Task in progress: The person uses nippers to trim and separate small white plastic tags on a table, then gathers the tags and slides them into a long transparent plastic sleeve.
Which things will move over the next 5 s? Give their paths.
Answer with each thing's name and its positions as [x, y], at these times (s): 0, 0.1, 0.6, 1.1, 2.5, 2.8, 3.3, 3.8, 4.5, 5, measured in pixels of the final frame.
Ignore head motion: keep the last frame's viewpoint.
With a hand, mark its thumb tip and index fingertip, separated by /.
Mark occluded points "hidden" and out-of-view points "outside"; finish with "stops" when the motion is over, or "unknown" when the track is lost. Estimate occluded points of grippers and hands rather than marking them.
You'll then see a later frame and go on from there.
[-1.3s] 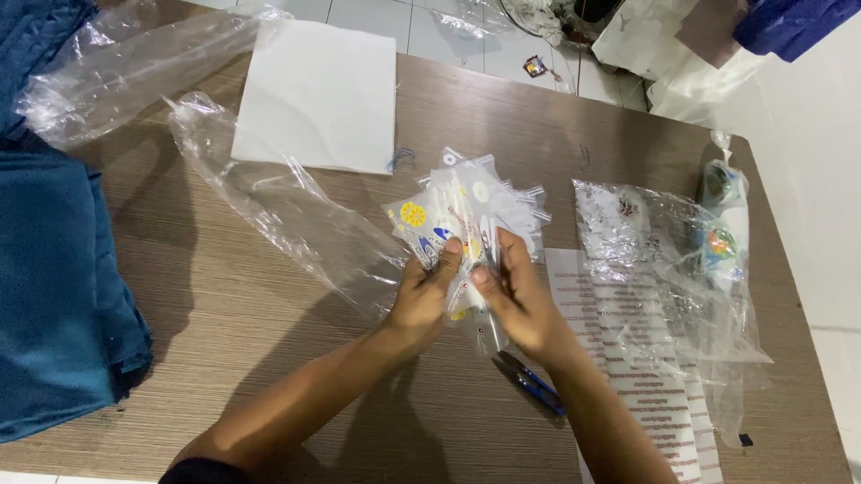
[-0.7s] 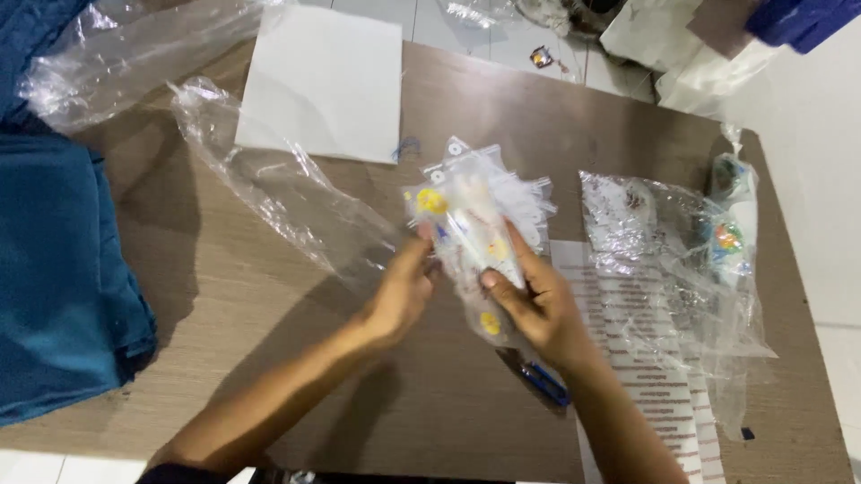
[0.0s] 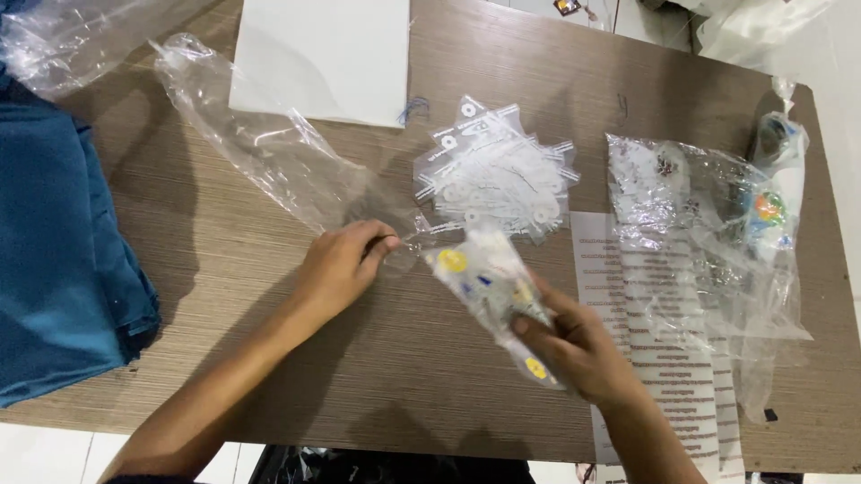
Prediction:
bundle of colorful printed plastic tags: [494, 302] [471, 305] [454, 304] [456, 318] [494, 306] [485, 307] [434, 308] [444, 291] [440, 273] [416, 283]
long transparent plastic sleeve: [287, 161] [290, 161] [306, 161] [297, 167] [297, 167] [294, 166] [304, 164] [309, 179] [366, 181] [345, 189]
left hand: [396, 242]/[395, 244] [393, 238]/[393, 245] [396, 261]/[396, 258] [461, 329]/[502, 321] [396, 283]/[421, 239] [387, 283]/[374, 257] [391, 256]/[392, 256] [387, 284]/[399, 278] [454, 324]/[452, 311] [430, 267]/[400, 260]
right hand: [520, 328]/[502, 282] [498, 337]/[486, 281] [476, 325]/[451, 291] [475, 345]/[473, 355] [511, 333]/[490, 316] [499, 334]/[487, 333] [455, 329]/[447, 332] [460, 308]/[453, 315] [458, 294]/[462, 317] [432, 304]/[435, 328]

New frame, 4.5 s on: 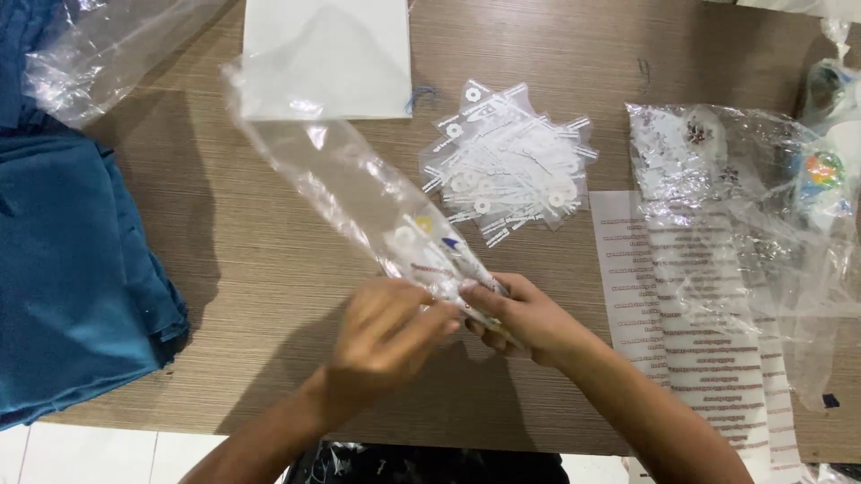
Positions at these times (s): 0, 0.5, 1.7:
bundle of colorful printed plastic tags: [444, 269] [420, 280] [365, 239]
long transparent plastic sleeve: [343, 186] [336, 192] [297, 193]
left hand: [453, 322]/[450, 310] [430, 264]/[405, 258] [407, 257]/[404, 230]
right hand: [464, 289]/[470, 312] [438, 301]/[443, 325] [427, 303]/[430, 231]

